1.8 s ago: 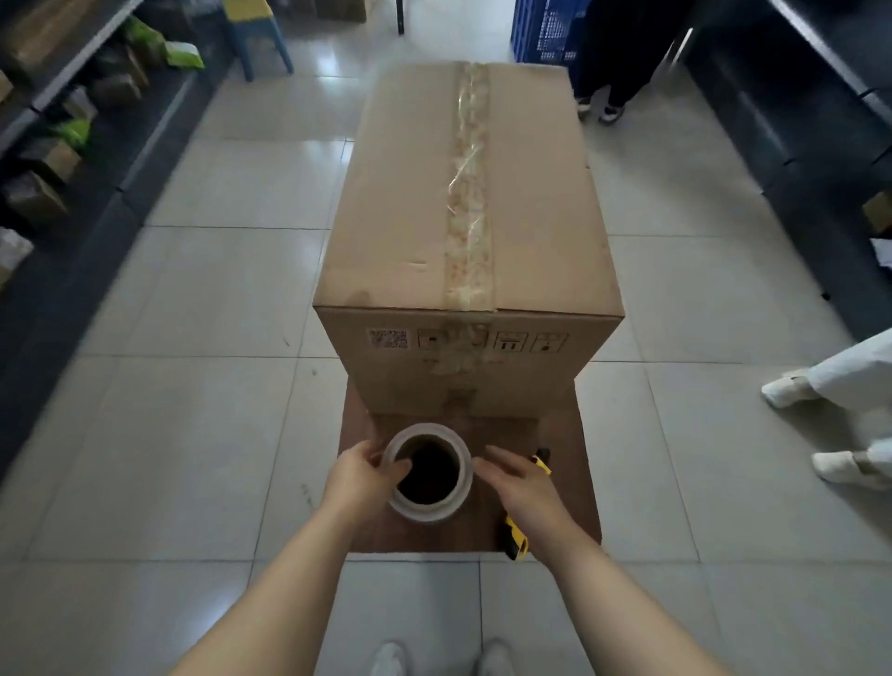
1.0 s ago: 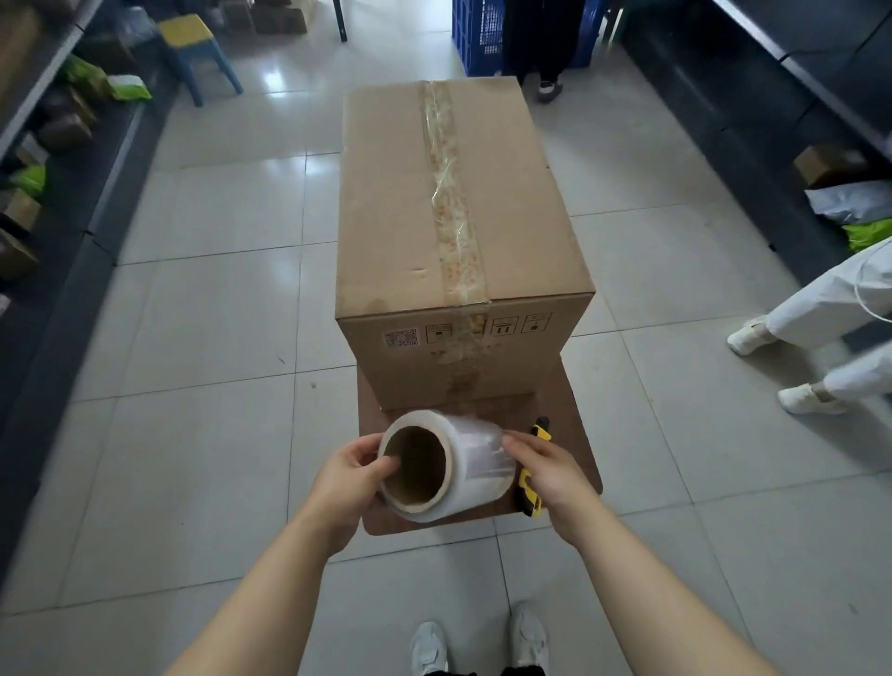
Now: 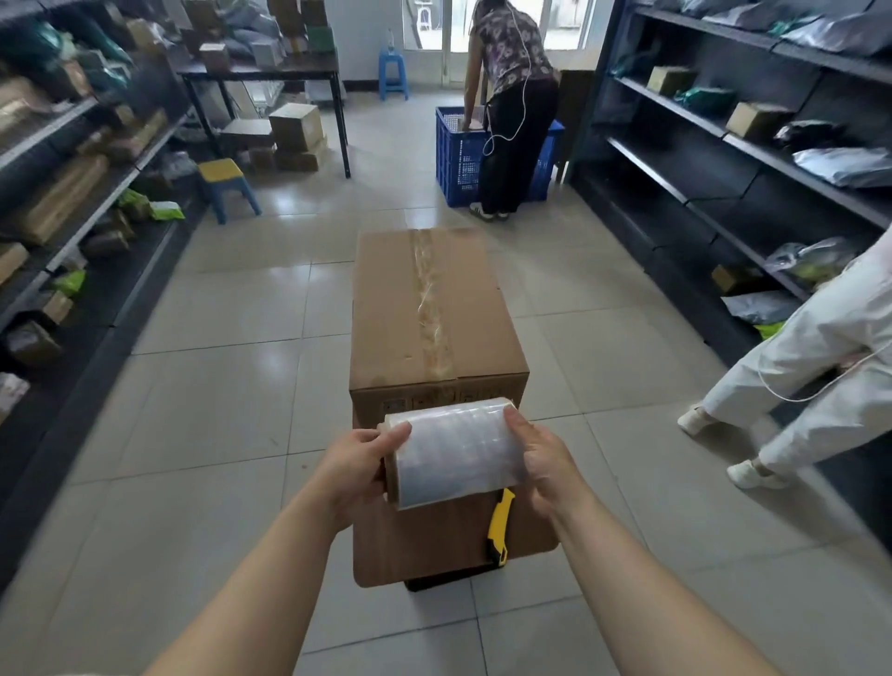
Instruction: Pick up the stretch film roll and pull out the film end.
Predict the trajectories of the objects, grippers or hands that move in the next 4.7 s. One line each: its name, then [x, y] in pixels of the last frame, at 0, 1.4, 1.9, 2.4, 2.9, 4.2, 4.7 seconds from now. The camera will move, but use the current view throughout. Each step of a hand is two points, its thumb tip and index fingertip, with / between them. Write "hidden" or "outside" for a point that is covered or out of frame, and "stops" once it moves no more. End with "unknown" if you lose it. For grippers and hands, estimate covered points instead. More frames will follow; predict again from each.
clear stretch film roll: [453, 453] [453, 432] [457, 475] [462, 489] [464, 500] [466, 474] [477, 485]
left hand: [410, 424]/[410, 446] [393, 394]/[389, 400] [435, 391]/[429, 398] [441, 393]/[432, 415] [420, 411]/[420, 432] [405, 424]/[412, 445] [398, 416]/[430, 459]
right hand: [502, 400]/[496, 432] [514, 378]/[487, 399] [499, 392]/[485, 392] [501, 390]/[488, 400] [503, 392]/[486, 412] [473, 461]/[484, 437] [503, 462]/[477, 471]

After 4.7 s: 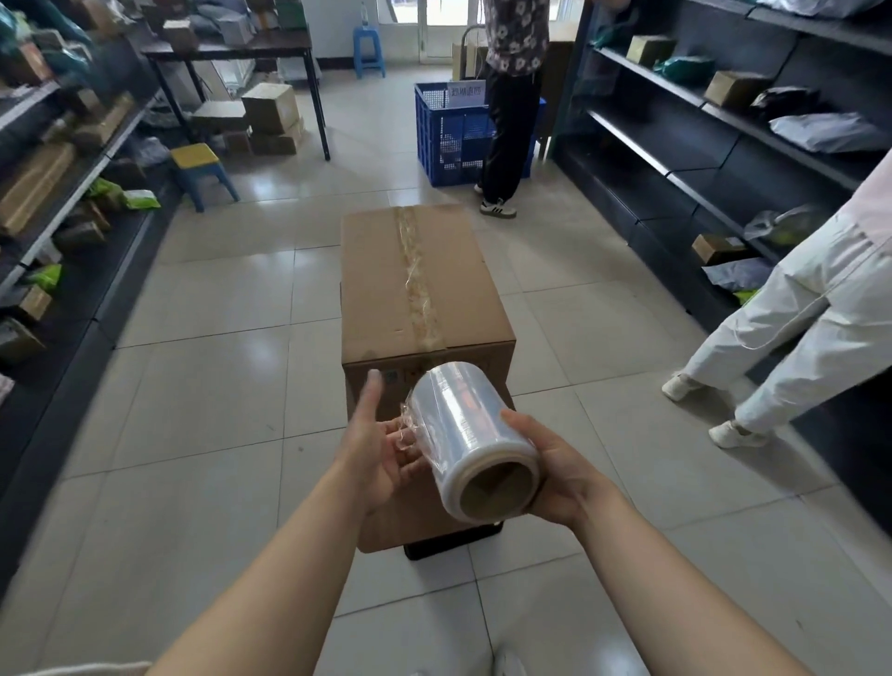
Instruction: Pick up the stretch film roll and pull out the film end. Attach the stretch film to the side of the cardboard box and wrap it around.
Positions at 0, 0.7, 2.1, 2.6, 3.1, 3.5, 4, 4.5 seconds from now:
clear stretch film roll: [471, 442] [480, 440] [490, 430] [499, 413] [492, 407] [492, 405] [493, 404] [506, 401]
left hand: [393, 381]/[426, 422] [400, 414]/[414, 419] [391, 431]/[394, 429] [391, 400]/[399, 407] [408, 390]/[394, 388] [408, 389]/[399, 394] [428, 388]/[435, 387] [443, 373]/[437, 385]
right hand: [494, 417]/[470, 430] [489, 432]/[477, 426] [473, 456]/[500, 401] [478, 435]/[508, 390] [467, 427]/[506, 386] [467, 423]/[506, 385] [467, 420]/[509, 384] [481, 415]/[524, 383]

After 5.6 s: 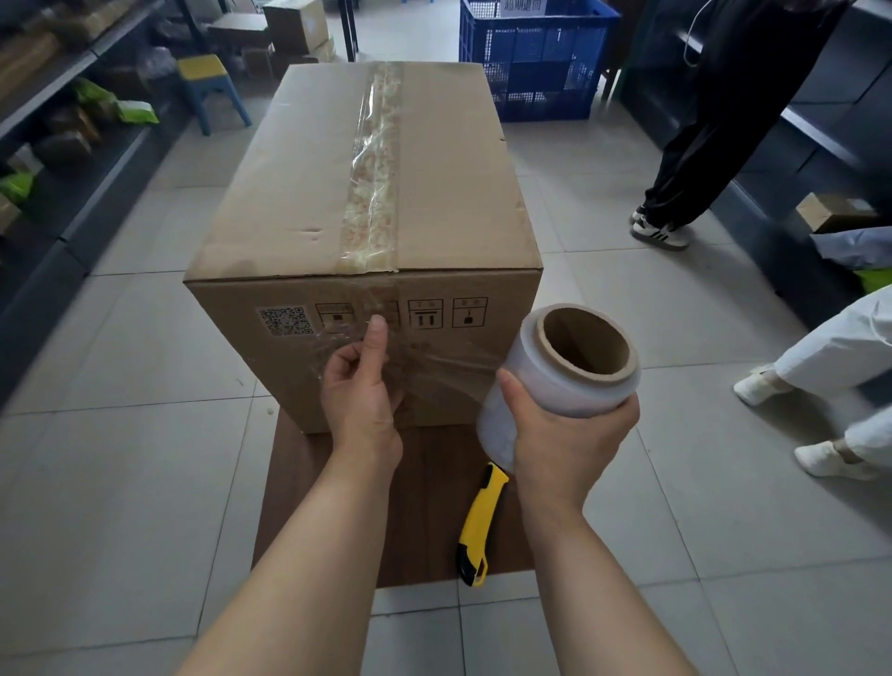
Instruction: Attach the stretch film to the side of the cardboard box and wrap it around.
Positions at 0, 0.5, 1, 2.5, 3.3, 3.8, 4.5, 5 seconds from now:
clear stretch film roll: [560, 386] [563, 382] [576, 364] [579, 323] [568, 300] [566, 297] [577, 278] [559, 272]
left hand: [377, 322]/[374, 352] [377, 325]/[372, 354] [376, 325]/[373, 353] [376, 323]/[376, 353] [359, 344]/[348, 349] [428, 331]/[403, 344] [424, 331]/[406, 345] [538, 314]/[404, 332]
right hand: [500, 371]/[617, 358] [521, 384]/[623, 359] [530, 342]/[633, 334] [543, 311]/[626, 283] [525, 303]/[601, 262] [531, 300]/[590, 255] [545, 273]/[593, 228] [556, 283]/[564, 227]

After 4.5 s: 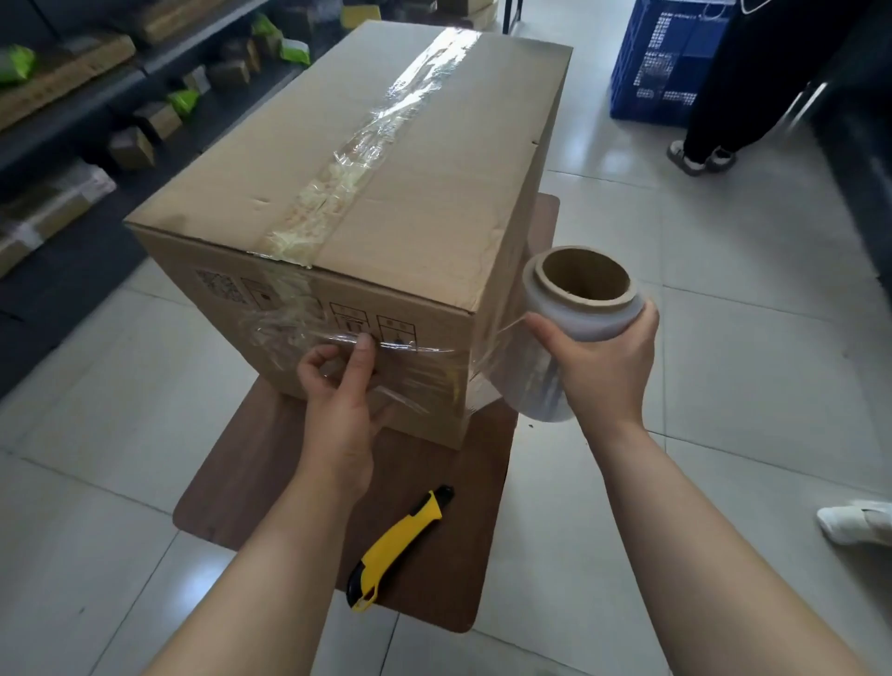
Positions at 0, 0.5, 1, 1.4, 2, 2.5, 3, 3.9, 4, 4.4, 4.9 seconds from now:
clear stretch film roll: [567, 332] [555, 317] [567, 308] [572, 274] [573, 273] [575, 255] [577, 254] [584, 258] [582, 259] [578, 251] [553, 270]
left hand: [366, 338]/[348, 346] [480, 363]/[346, 333] [490, 362]/[355, 333] [494, 359]/[355, 330] [485, 359]/[366, 340] [490, 357]/[378, 352] [567, 341]/[546, 367] [585, 234]/[577, 266] [590, 240]/[579, 264] [582, 253]/[568, 256] [592, 228]/[587, 287]
right hand: [524, 315]/[612, 277] [539, 329]/[588, 265] [545, 313]/[591, 251] [529, 285]/[596, 227] [551, 297]/[575, 231] [539, 271]/[598, 215] [560, 265]/[590, 216] [603, 250]/[588, 228] [605, 246]/[589, 230] [594, 265]/[566, 287] [562, 284]/[539, 295]

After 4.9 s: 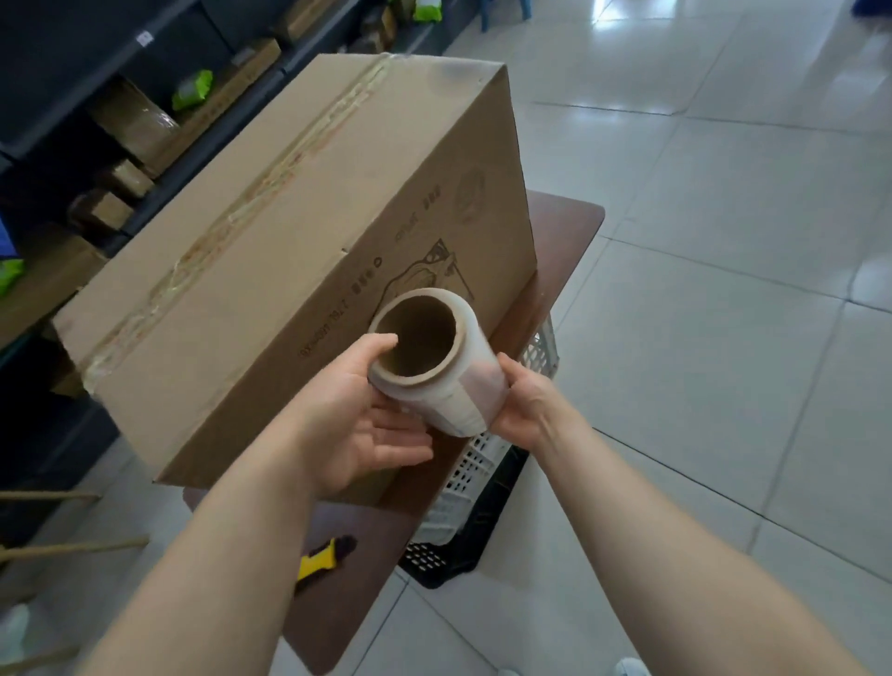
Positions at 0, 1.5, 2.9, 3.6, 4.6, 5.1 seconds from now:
clear stretch film roll: [438, 361] [479, 321] [529, 246] [562, 190] [579, 139] [572, 128]
left hand: [410, 349]/[427, 407] [467, 357]/[468, 345] [589, 211]/[544, 221] [583, 191]/[573, 184] [590, 135]/[574, 130] [621, 79]/[587, 94]
right hand: [498, 358]/[466, 367] [528, 332]/[497, 334] [577, 282]/[547, 269] [603, 218]/[568, 217] [618, 168]/[591, 180] [603, 170]/[583, 170]

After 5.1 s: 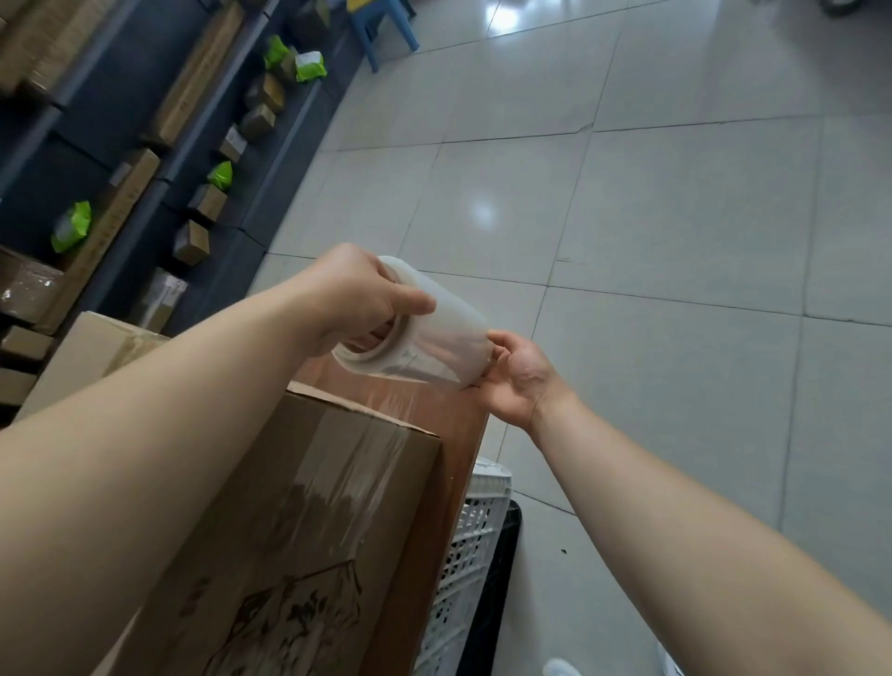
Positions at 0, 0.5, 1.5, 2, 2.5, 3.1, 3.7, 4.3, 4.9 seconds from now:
clear stretch film roll: [415, 326] [399, 297] [359, 324] [353, 295] [328, 283] [298, 278] [264, 275] [230, 296] [200, 313]
left hand: [439, 303]/[407, 320] [420, 276]/[391, 295] [365, 278]/[351, 295] [333, 240]/[332, 260] [323, 244]/[313, 261] [293, 268]/[272, 279] [267, 245]/[248, 258] [206, 239]/[204, 265] [204, 278]/[162, 278]
right hand: [478, 336]/[457, 336] [462, 295]/[427, 305] [406, 303]/[385, 323] [399, 278]/[380, 288] [388, 287]/[375, 294] [347, 271]/[334, 290] [326, 284]/[313, 289] [276, 291]/[274, 317] [259, 318]/[255, 341]

